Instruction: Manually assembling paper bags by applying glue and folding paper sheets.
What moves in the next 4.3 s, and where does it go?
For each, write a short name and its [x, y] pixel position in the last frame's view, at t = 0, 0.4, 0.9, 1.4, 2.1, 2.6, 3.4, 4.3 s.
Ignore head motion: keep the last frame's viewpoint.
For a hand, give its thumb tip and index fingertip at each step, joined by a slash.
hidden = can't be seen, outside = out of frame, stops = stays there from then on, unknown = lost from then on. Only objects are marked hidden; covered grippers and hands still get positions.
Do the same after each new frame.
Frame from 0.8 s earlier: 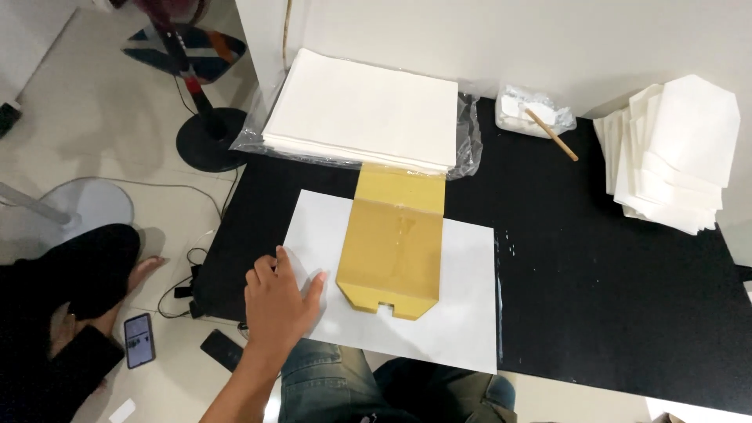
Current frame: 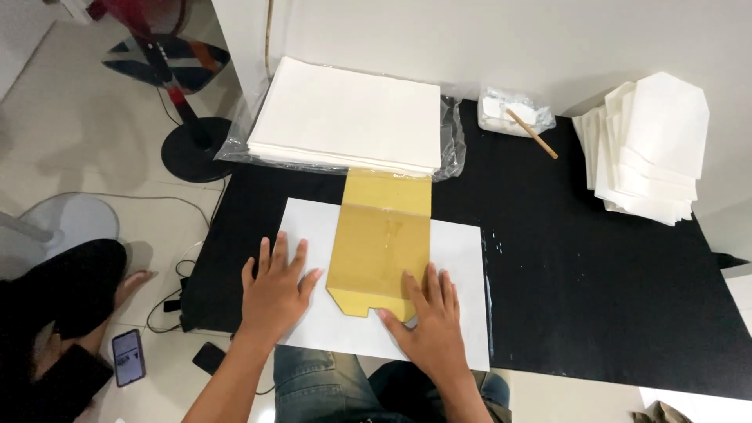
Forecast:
white paper sheet: [378, 283] [378, 283] [378, 283] [378, 283] [382, 285] [380, 280] [381, 279] [398, 281]
left hand: [319, 274]/[304, 241] [325, 274]/[306, 239] [302, 286]/[284, 257] [307, 279]/[277, 248] [321, 228]/[308, 248] [315, 218]/[311, 227] [314, 196]/[289, 210] [375, 243]/[372, 221]

